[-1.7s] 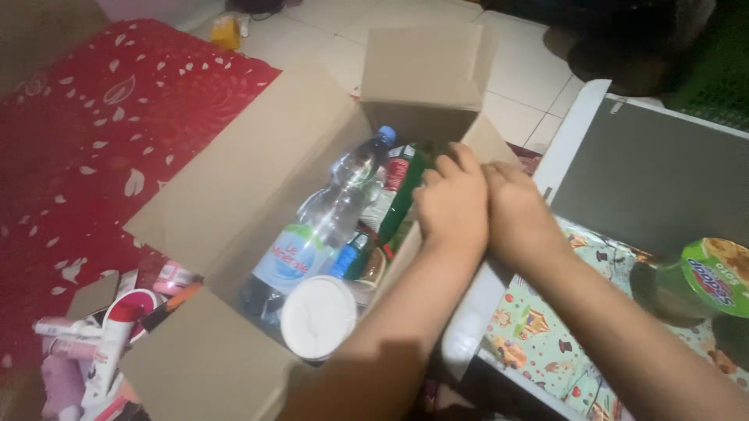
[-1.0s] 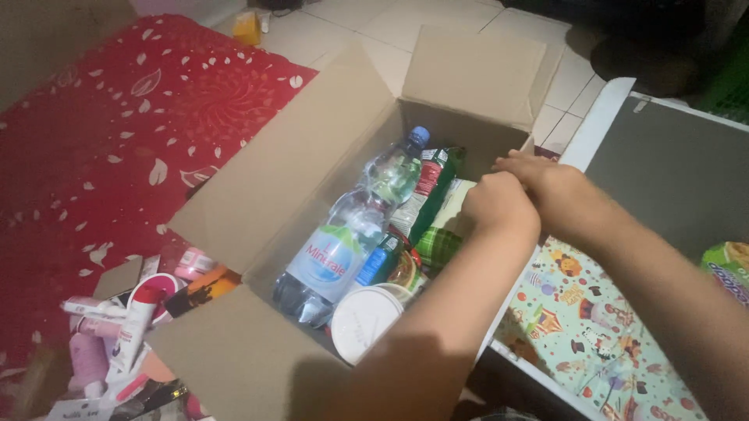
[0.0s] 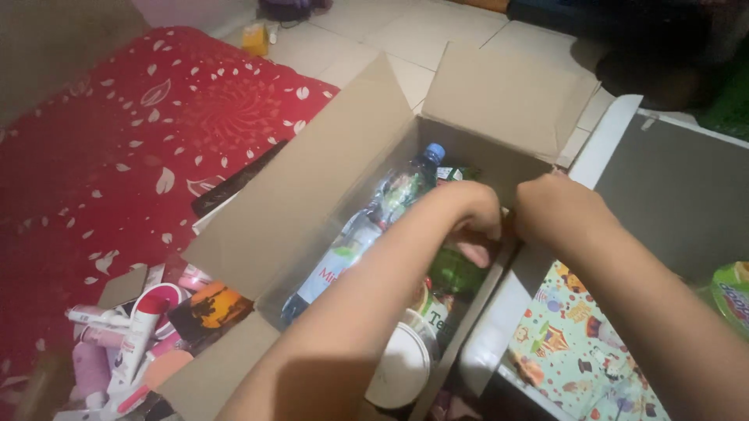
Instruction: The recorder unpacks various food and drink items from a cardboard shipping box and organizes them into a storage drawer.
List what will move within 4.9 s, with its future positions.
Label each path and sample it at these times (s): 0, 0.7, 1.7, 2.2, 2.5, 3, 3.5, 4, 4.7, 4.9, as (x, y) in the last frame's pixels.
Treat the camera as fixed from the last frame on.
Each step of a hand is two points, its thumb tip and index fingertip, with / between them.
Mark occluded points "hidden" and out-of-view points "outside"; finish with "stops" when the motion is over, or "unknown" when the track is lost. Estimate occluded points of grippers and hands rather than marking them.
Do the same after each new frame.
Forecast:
open cardboard box: (392, 251) (360, 203) stops
green Qtela Tempe chips bag: (453, 178) (448, 170) (438, 162) (431, 156) (433, 158) (400, 143) (411, 158) (397, 122) (454, 195) (430, 157)
left hand: (496, 237)/(488, 251) (419, 183)/(395, 161) (439, 196)/(438, 170) (441, 211)/(435, 166) (462, 199)/(445, 171) (396, 139)/(407, 139) (430, 149)/(427, 139) (392, 124)/(384, 112) (398, 147)/(423, 180) (402, 162)/(417, 165)
right hand: (523, 222)/(531, 216) (437, 191)/(466, 186) (447, 171)/(466, 171) (464, 172)/(476, 175) (457, 157)/(481, 170) (465, 122)/(455, 142) (446, 146)/(447, 158) (477, 171)/(470, 163) (517, 153)/(526, 158) (553, 106)/(562, 118)

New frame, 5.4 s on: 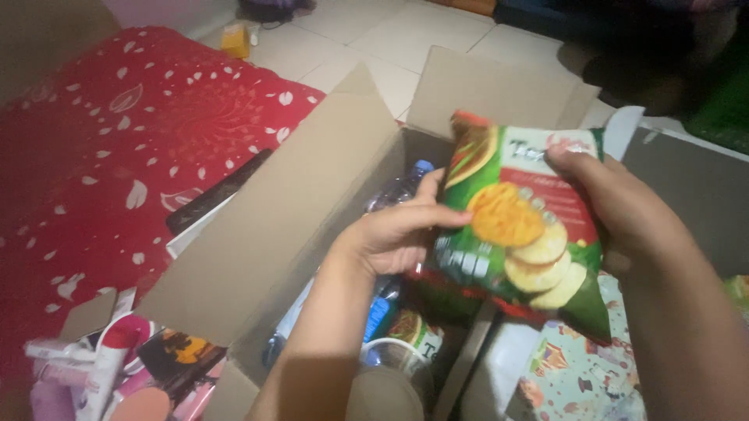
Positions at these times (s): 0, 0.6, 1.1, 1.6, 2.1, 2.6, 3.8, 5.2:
green Qtela Tempe chips bag: (523, 220) (706, 274) (623, 289) (577, 280) (584, 267) (582, 266) (582, 265) (597, 229)
5 Days croissant packet: (461, 267) (461, 267) (461, 267) (461, 267) (461, 267) (461, 267) (461, 267) (444, 255)
left hand: (465, 205)/(475, 163) (718, 218)/(618, 184) (619, 232)/(601, 247) (558, 257)/(536, 237) (583, 271)/(583, 236) (576, 270)/(579, 238) (597, 270)/(595, 232) (455, 229)/(452, 230)
right hand: (556, 152)/(538, 176) outside/(733, 213) (667, 257)/(694, 274) (607, 272)/(621, 272) (593, 272)/(614, 244) (588, 274)/(609, 246) (598, 268)/(619, 237) (448, 225)/(460, 231)

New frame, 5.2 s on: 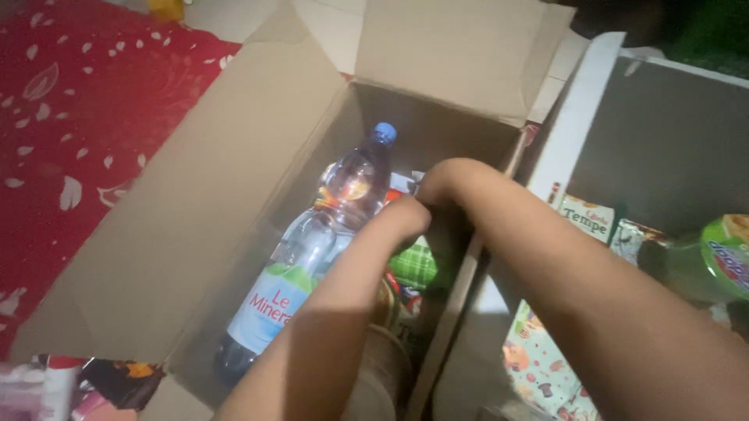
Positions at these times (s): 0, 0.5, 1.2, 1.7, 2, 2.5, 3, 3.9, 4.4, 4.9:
5 Days croissant packet: (414, 246) (422, 233) (414, 174) (432, 179) (410, 164) (507, 149) (613, 168) (728, 293) (599, 275) (592, 266)
left hand: (425, 214)/(422, 215) (425, 208)/(421, 203) (371, 133)/(380, 152) (391, 102)/(410, 109) (364, 99)/(360, 103) (404, 125)/(416, 122) (577, 147)/(557, 146) (705, 306)/(625, 255) (636, 293)/(611, 289) (615, 272)/(578, 256)
right hand: (414, 215)/(428, 219) (421, 201)/(432, 208) (415, 131)/(411, 147) (437, 114)/(404, 129) (431, 130)/(406, 153) (593, 153)/(564, 162) (700, 157)/(652, 159) outside (721, 279)/(707, 268) (613, 292)/(619, 280)

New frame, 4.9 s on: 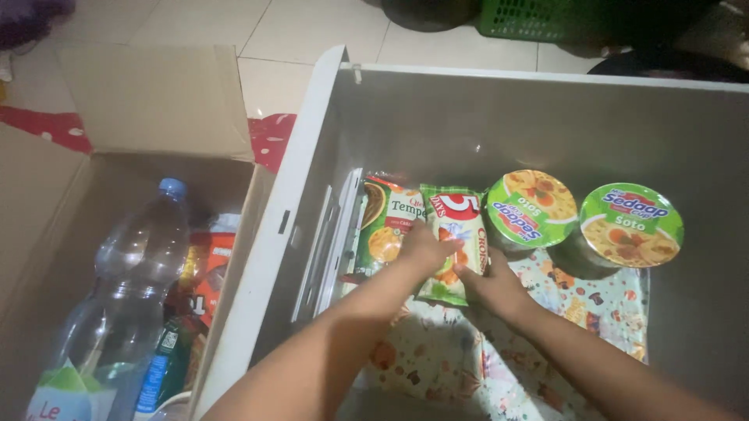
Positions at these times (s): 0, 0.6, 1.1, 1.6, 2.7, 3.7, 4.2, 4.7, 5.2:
5 Days croissant packet: (454, 243) (460, 239) (458, 240) (458, 240) (458, 239) (459, 239) (455, 234) (452, 228) (452, 228)
left hand: (463, 246)/(438, 238) (466, 246)/(443, 209) (458, 246)/(461, 205) (464, 251)/(462, 211) (462, 249)/(461, 213) (460, 251)/(461, 209) (460, 241)/(459, 181) (323, 220)/(302, 134) (181, 247)/(200, 225)
right hand: (457, 268)/(470, 252) (459, 267)/(482, 252) (460, 265)/(472, 226) (457, 267)/(475, 225) (454, 268)/(473, 224) (454, 270)/(473, 220) (475, 280)/(483, 201) (318, 269)/(308, 146) (182, 270)/(174, 210)

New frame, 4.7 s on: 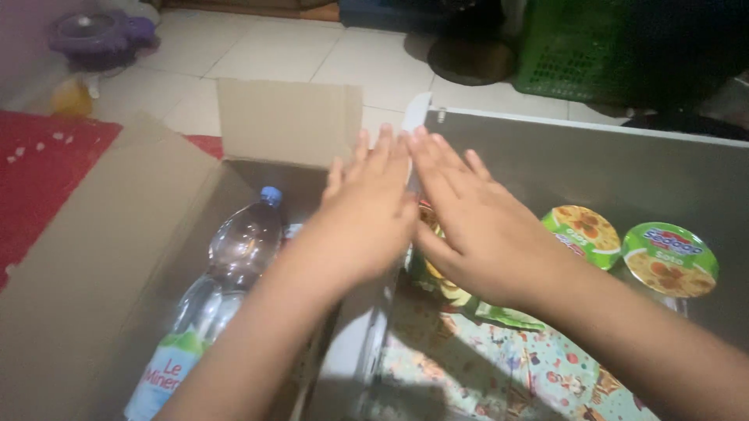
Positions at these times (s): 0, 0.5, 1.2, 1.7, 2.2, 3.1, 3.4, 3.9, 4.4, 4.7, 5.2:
Le Minerale water bottle: (211, 302) (211, 302) (211, 302) (211, 302) (211, 302) (220, 266) (221, 266) (228, 266) (201, 246) (195, 213) (222, 135)
left hand: (410, 196)/(398, 134) (279, 219)/(286, 207) (319, 235)/(326, 236) (326, 245)/(334, 248) (293, 264)/(294, 270) (248, 223)/(250, 232) (238, 216)/(236, 218) (225, 203)/(228, 213) (222, 223)/(235, 226) (243, 173)/(274, 190) (234, 43)/(301, 83)
right hand: (415, 222)/(417, 138) (282, 235)/(276, 190) (300, 245)/(304, 235) (316, 259)/(320, 251) (316, 273)/(323, 269) (262, 250)/(264, 256) (212, 210)/(226, 228) (233, 200)/(252, 217) (234, 164)/(243, 170) (250, 106)/(250, 118) outside

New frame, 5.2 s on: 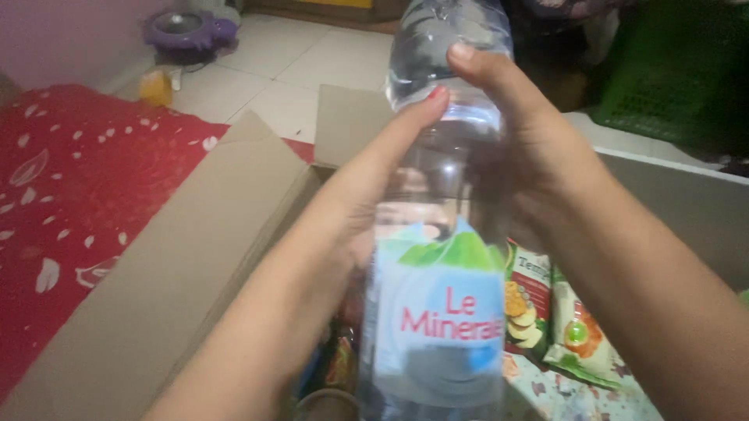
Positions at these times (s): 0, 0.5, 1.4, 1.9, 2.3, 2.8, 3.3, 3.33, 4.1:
Le Minerale water bottle: (442, 205) outside outside outside outside outside outside outside outside
left hand: (436, 107)/(459, 137) outside outside outside outside outside outside outside outside
right hand: (479, 49)/(441, 57) outside/(725, 112) outside outside outside outside outside outside outside

